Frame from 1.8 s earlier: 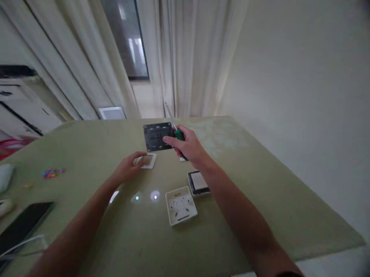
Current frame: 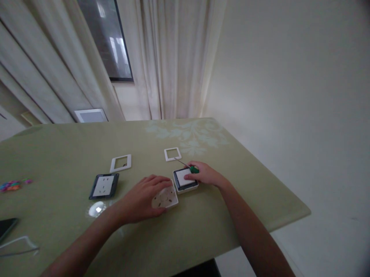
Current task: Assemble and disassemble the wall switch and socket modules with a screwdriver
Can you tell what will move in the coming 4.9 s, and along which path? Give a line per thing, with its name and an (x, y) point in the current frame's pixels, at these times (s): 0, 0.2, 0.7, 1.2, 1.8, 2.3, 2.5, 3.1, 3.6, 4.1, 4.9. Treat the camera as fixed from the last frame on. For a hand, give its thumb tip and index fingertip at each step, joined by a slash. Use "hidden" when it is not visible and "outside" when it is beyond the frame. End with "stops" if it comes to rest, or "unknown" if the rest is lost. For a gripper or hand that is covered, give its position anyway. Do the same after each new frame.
green-handled screwdriver: (190, 167) (190, 166) (184, 169) (172, 151) (176, 158) (173, 162) (172, 164) (171, 168) (171, 176) (189, 187) (200, 198)
white mounting box: (165, 196) (151, 172) (139, 155) stops
switch module in white box: (185, 180) (186, 181) (177, 184) (156, 187) (156, 179) (161, 182) (159, 184) (158, 193) (159, 194) (164, 203) (165, 202)
white rocker cover: (188, 176) (189, 177) (181, 180) (160, 184) (160, 177) (163, 179) (161, 181) (159, 186) (159, 190) (161, 202) (161, 206)
white rocker cover: (181, 178) (182, 178) (174, 182) (153, 187) (153, 178) (157, 186) (155, 188) (153, 195) hidden hidden hidden
left hand: (163, 208)/(175, 186) (149, 180)/(158, 165) (153, 169)/(156, 160) (159, 202)/(164, 176) (148, 173)/(148, 161) (168, 197)/(169, 177) (166, 199)/(168, 179) (162, 209)/(169, 184) (165, 207)/(173, 186) (171, 207)/(177, 191) (173, 203)/(176, 190)
right hand: (184, 178)/(185, 170) (184, 176)/(185, 169) (178, 176)/(181, 173) (176, 155)/(168, 144) (171, 148)/(177, 147) (167, 155)/(173, 153) (167, 155)/(173, 154) (167, 156)/(172, 155) (162, 179)/(173, 178) (190, 180)/(194, 186) (199, 203)/(202, 198)

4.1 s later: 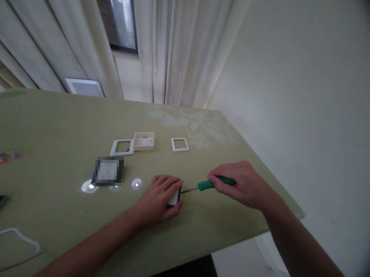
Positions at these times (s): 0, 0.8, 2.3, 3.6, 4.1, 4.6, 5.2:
green-handled screwdriver: (205, 185) (213, 196) (215, 187) (192, 188) (190, 184) (188, 187) (190, 186)
switch module in white box: (173, 196) (173, 194) (166, 191) (171, 192) stops
white rocker cover: (175, 198) (174, 196) (170, 159) (176, 162) stops
left hand: (178, 200)/(184, 184) (180, 196)/(183, 183) (180, 163)/(173, 155) (177, 196)/(180, 181) stops
right hand: (208, 179)/(210, 184) (215, 203)/(212, 195) (217, 192)/(212, 186) (195, 194)/(202, 190) (194, 187)/(203, 183) (191, 190)/(198, 183) (193, 189)/(202, 185)

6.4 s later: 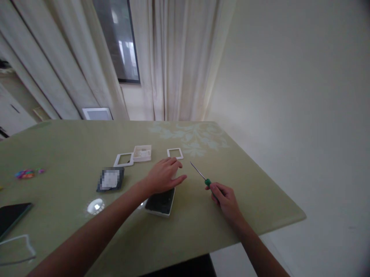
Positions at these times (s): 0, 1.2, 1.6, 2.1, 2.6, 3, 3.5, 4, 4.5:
green-handled screwdriver: (207, 182) (206, 183) (195, 178) (168, 163) (166, 163) (166, 164) (166, 163) (166, 162) (164, 164)
white rocker cover: (175, 175) (174, 170) (168, 169) stops
left hand: (185, 177)/(181, 170) (177, 174)/(177, 167) (163, 217)/(173, 187) (161, 205)/(163, 179) (161, 207)/(163, 179) (164, 204)/(163, 178) stops
right hand: (211, 184)/(205, 191) (209, 184)/(204, 190) (200, 179)/(200, 175) (165, 154)/(169, 151) (162, 158)/(165, 155) (161, 161)/(164, 159) (165, 154)/(168, 154) (166, 154)/(170, 152) (159, 162)/(166, 158)

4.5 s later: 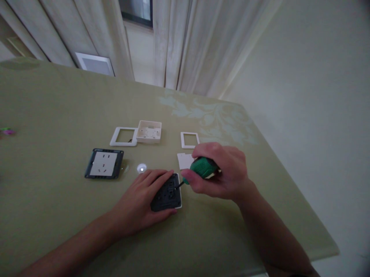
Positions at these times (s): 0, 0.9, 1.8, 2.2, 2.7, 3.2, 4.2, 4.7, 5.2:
green-handled screwdriver: (191, 175) (193, 180) (193, 180) (192, 182) (190, 180) (197, 183) (190, 182) (180, 175) (182, 173)
left hand: (171, 206)/(175, 173) (170, 204)/(175, 174) (171, 203)/(175, 175) (170, 203)/(176, 174) (172, 209)/(176, 175) (181, 185)/(182, 190) (179, 183)/(169, 189) (185, 185)/(178, 178) (162, 207)/(172, 174)
right hand: (183, 169)/(194, 164) (192, 181)/(188, 169) (191, 180)/(182, 170) (190, 178)/(191, 172) (193, 190)/(181, 174) (186, 182)/(172, 164) (169, 185)/(169, 159) (167, 187)/(167, 158) (168, 184)/(170, 147)

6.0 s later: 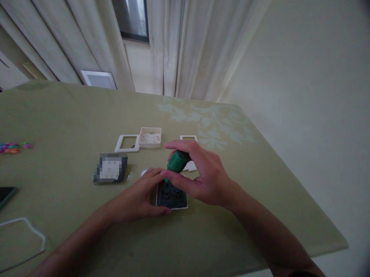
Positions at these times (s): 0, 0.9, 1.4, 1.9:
green-handled screwdriver: (173, 168) (174, 171) (174, 171) (176, 182)
switch module in white box: (172, 195) (172, 194) (172, 195) (178, 201)
left hand: (169, 210)/(176, 180) (168, 207)/(176, 180) (168, 207)/(176, 179) (176, 216)/(182, 190)
right hand: (164, 175)/(164, 148) (165, 177)/(162, 150) (168, 177)/(159, 156) (172, 186)/(163, 179)

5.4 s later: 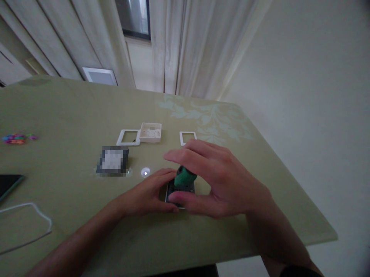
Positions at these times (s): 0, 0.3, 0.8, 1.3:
green-handled screwdriver: (183, 181) (184, 175) (186, 169) (184, 171)
left hand: (178, 205)/(185, 180) (176, 196)/(183, 175) (178, 182)/(174, 183) (174, 183)/(178, 185)
right hand: (176, 185)/(167, 163) (179, 178)/(157, 160) (166, 176)/(154, 146) (165, 176)/(154, 148)

